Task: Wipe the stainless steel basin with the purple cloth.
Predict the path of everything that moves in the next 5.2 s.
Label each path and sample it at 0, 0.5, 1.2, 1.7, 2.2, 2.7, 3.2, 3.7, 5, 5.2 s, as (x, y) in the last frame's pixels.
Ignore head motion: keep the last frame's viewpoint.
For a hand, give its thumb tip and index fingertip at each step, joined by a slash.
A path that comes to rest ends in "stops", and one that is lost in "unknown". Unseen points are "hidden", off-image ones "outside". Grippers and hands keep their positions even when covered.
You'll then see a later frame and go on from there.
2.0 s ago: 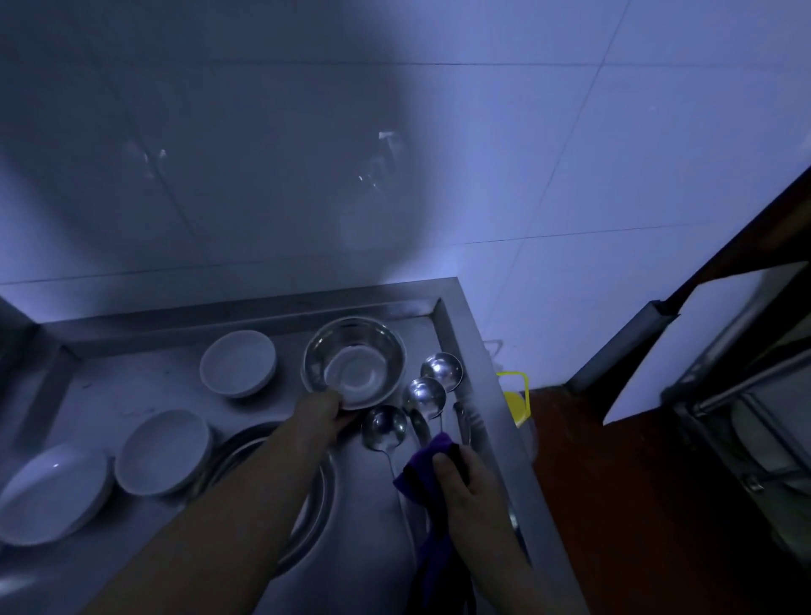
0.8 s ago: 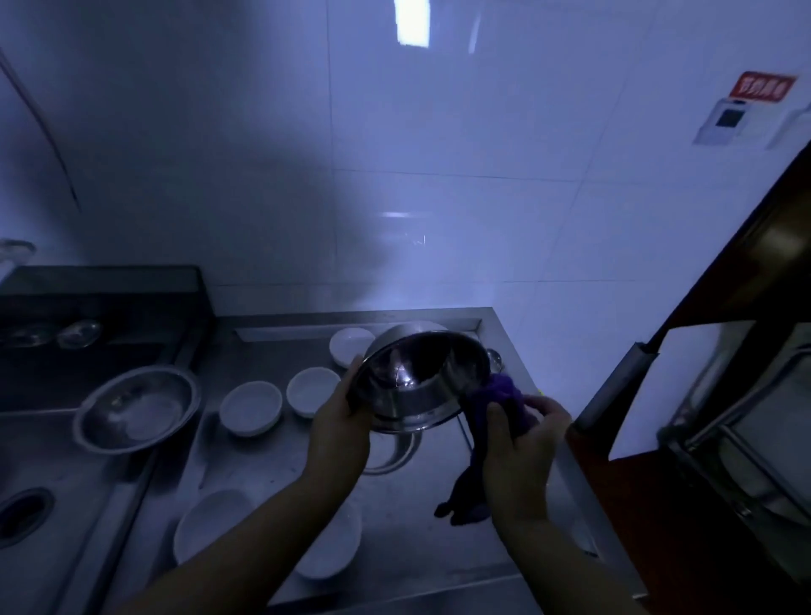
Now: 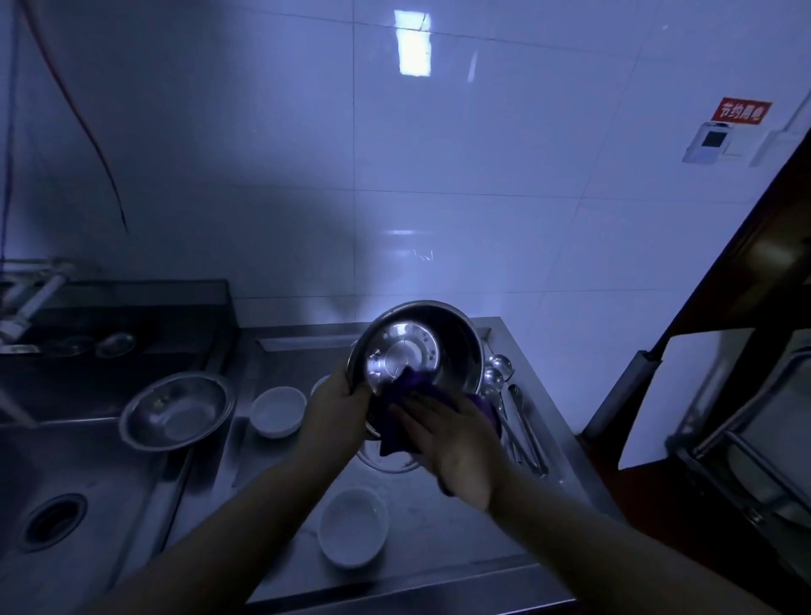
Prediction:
stainless steel basin: (416, 359) (405, 324) (386, 328) (379, 342) (398, 343) (431, 315) (455, 335) (455, 334) (441, 329) (442, 320)
purple cloth: (416, 406) (413, 377) (395, 378) (401, 377) (402, 378) (433, 359) (499, 317) (501, 311) (465, 348) (479, 337)
left hand: (373, 380)/(386, 363) (375, 369)/(377, 344) (356, 371)/(350, 355) (325, 353)/(344, 330) (330, 380)/(355, 363) (407, 353)/(400, 329) (416, 352)/(433, 317) (403, 336)/(432, 318) (395, 320)/(410, 307) (403, 304)/(399, 287)
right hand: (415, 439)/(399, 406) (380, 397)/(384, 375) (370, 409)/(371, 386) (395, 397)/(386, 383) (393, 416)/(380, 387) (415, 392)/(408, 365) (441, 348)/(418, 301) (472, 358)/(446, 327) (469, 384)/(454, 372) (478, 365)/(476, 357)

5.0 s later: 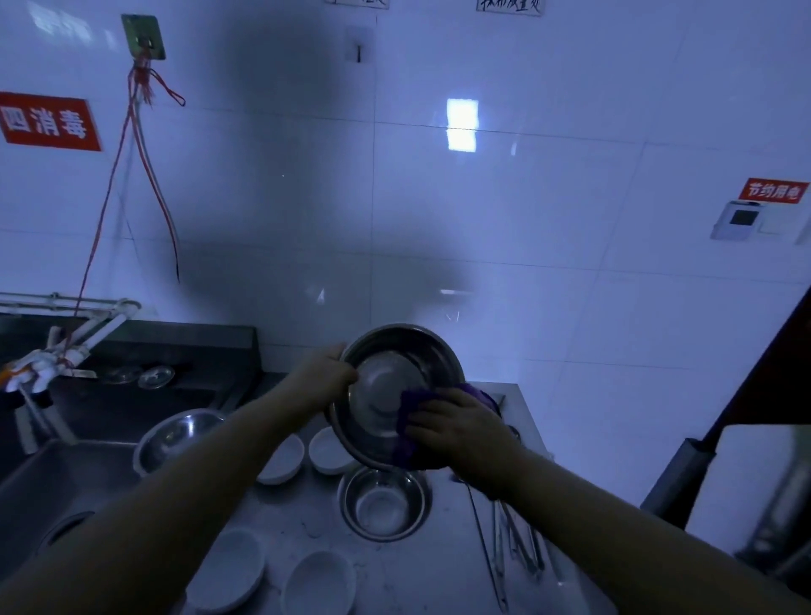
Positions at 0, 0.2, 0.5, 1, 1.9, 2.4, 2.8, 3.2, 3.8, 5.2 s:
stainless steel basin: (397, 394) (400, 386) (412, 359) (407, 369) (401, 353) (392, 352) (376, 350) (384, 355) (375, 348) (314, 440)
purple cloth: (421, 416) (435, 406) (441, 409) (452, 363) (453, 368) (438, 370) (417, 328) (427, 333) (425, 337) (370, 443)
left hand: (351, 382)/(369, 371) (361, 367)/(364, 351) (397, 429)/(398, 403) (383, 373)/(397, 371) (357, 328)/(386, 334) (346, 337)/(377, 342) (347, 335)/(381, 343) (351, 336)/(393, 340) (367, 345)/(390, 346) (301, 406)/(302, 409)
right hand: (418, 453)/(408, 439) (431, 435)/(430, 426) (433, 419)/(432, 405) (429, 349)/(445, 327) (468, 309)/(454, 335) (434, 329)/(448, 300) (382, 358)/(384, 311) (417, 318)/(414, 296) (385, 381)/(384, 341) (358, 389)/(350, 396)

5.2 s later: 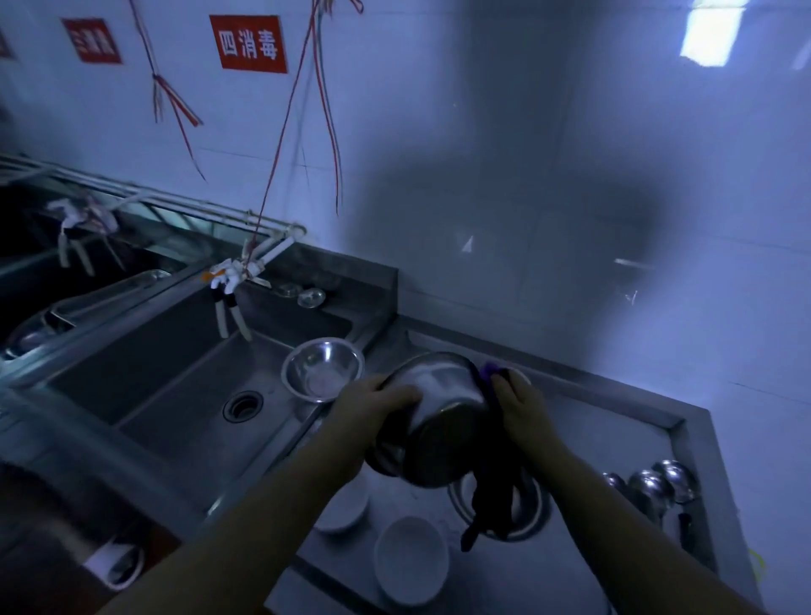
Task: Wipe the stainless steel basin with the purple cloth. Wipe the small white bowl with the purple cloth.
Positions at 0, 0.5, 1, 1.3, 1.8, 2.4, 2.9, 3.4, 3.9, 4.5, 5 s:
stainless steel basin: (431, 420) (300, 339) (313, 358) stops
purple cloth: (494, 450) (449, 423) (451, 417) (454, 413) (481, 428) (519, 466) (534, 483) (503, 381) (539, 378) (499, 386) (475, 363)
small white bowl: (386, 396) (386, 396) (386, 396) (386, 396) (386, 396) (403, 400) (428, 394) (491, 357) (522, 366) (488, 358) (499, 318)
left hand: (422, 394)/(423, 394) (316, 354)/(318, 354) (310, 398)/(311, 391) (326, 384)/(316, 396) (378, 413)/(376, 415) (393, 417)/(390, 413) (426, 425)/(407, 392) (465, 352)/(466, 365) (508, 352)/(515, 331) (486, 327)/(517, 312) (468, 290)/(493, 271)
right hand: (493, 381)/(481, 385) (470, 374)/(457, 384) (480, 378)/(467, 384) (480, 376)/(467, 381) (509, 387)/(495, 391) (548, 424)/(531, 427) (551, 417)/(536, 419) (476, 415)/(463, 403) (526, 400)/(524, 385) (488, 396)/(484, 382) (462, 370)/(471, 355)

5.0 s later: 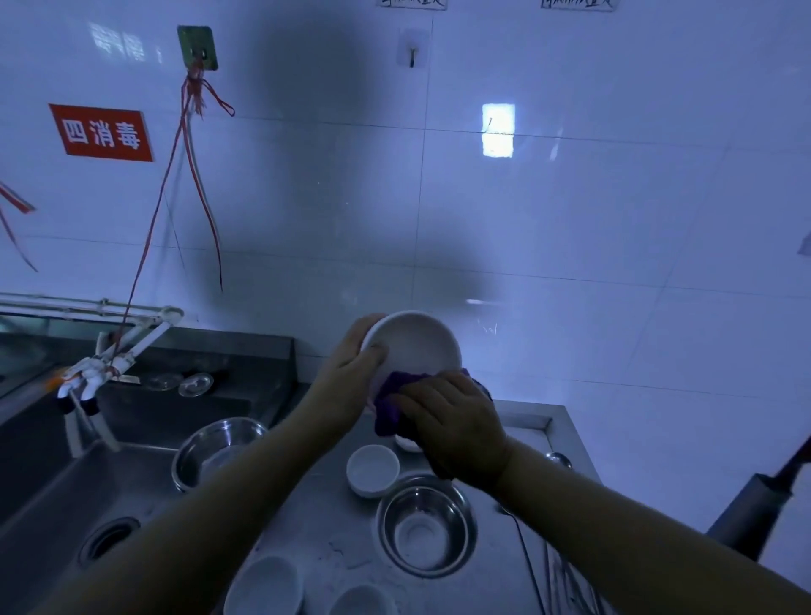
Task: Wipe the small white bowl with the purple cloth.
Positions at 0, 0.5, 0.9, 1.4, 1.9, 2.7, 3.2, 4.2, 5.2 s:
purple cloth: (399, 399) (400, 393) (413, 404) (406, 419) (390, 406) (400, 407) (424, 417) (455, 440) (447, 410)
small white bowl: (411, 359) (412, 354) (405, 382) (397, 389) (406, 366) (388, 388) (387, 388) (385, 416) (409, 376)
left hand: (384, 340)/(401, 323) (383, 349)/(386, 323) (396, 362)/(409, 332) (383, 371)/(411, 343) (378, 351)/(390, 326) (368, 367)/(390, 342) (364, 361)/(390, 347) (376, 444)/(377, 440) (381, 381)/(401, 366)
right hand: (390, 408)/(395, 394) (379, 409)/(387, 387) (409, 415)/(405, 402) (404, 430)/(393, 416) (378, 422)/(382, 398) (412, 432)/(389, 406) (384, 475)/(347, 424) (435, 424)/(423, 393) (455, 337)/(438, 339)

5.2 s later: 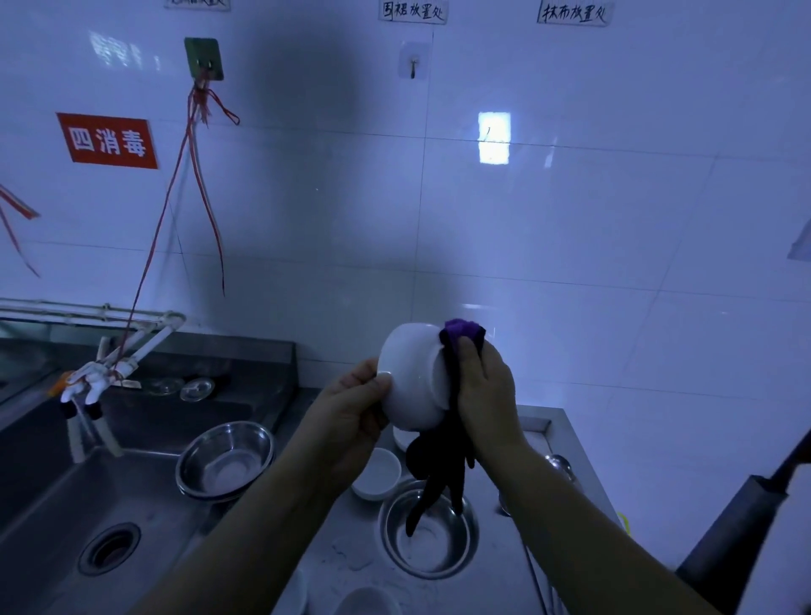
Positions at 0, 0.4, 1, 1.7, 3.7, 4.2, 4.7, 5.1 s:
purple cloth: (451, 408) (433, 370) (429, 354) (424, 341) (359, 486) (358, 498) (357, 510) (371, 534)
small white bowl: (414, 375) (398, 363) (405, 356) (393, 355) hidden hidden (225, 459) (225, 459)
small white bowl: (293, 593) (293, 593) (293, 593) (293, 593) (293, 593) (293, 593) (293, 593) (271, 604)
left hand: (389, 380)/(407, 365) (369, 361)/(388, 349) (395, 362)/(411, 348) (392, 363)/(410, 351) unknown
right hand: (459, 338)/(442, 339) (423, 379)/(422, 350) (416, 335)/(412, 315) (391, 372)/(401, 333) (366, 434)/(358, 447) unknown

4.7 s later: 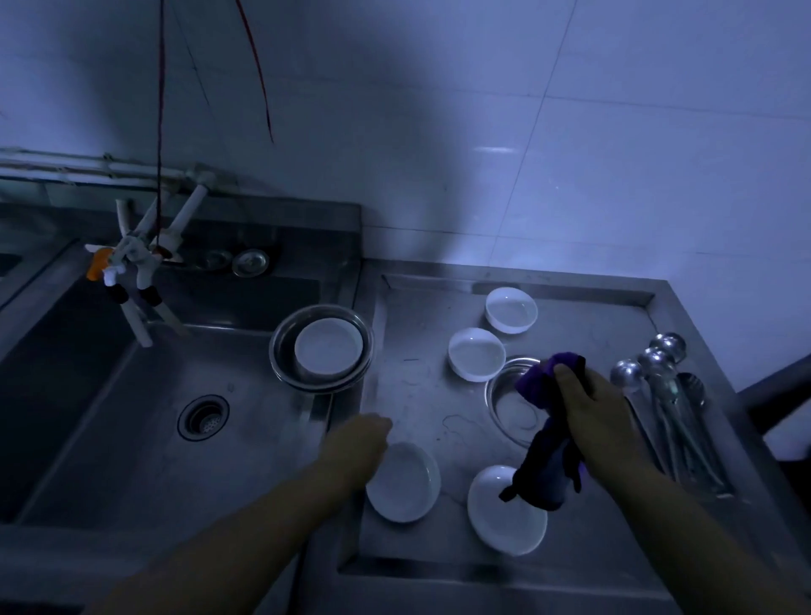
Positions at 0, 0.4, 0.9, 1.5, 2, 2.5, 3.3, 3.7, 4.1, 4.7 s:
purple cloth: (549, 429) (569, 454) (598, 452) (654, 393) (615, 401) (594, 381) (587, 398) (641, 365) (630, 357) (610, 360)
small white bowl: (403, 482) (407, 485) (453, 424) (496, 381) (539, 328) (529, 292) (524, 343) (593, 256) (586, 278) (577, 279)
left hand: (376, 430)/(378, 422) (379, 489)/(375, 483) (456, 446)/(440, 414) (506, 366)/(498, 384) (534, 333)/(539, 350) (508, 284)/(541, 267) (547, 318)/(605, 275) (591, 264)/(578, 190) (618, 288)/(610, 196) (608, 301)/(597, 241)
right hand: (558, 365)/(549, 376) (576, 391)/(566, 407) (599, 386)/(595, 405) (646, 374)/(656, 351) (541, 459)/(540, 408) (494, 405)/(517, 357) (550, 419)/(530, 415) (548, 375)/(564, 322) (594, 384)/(591, 354) (574, 398)/(569, 356)

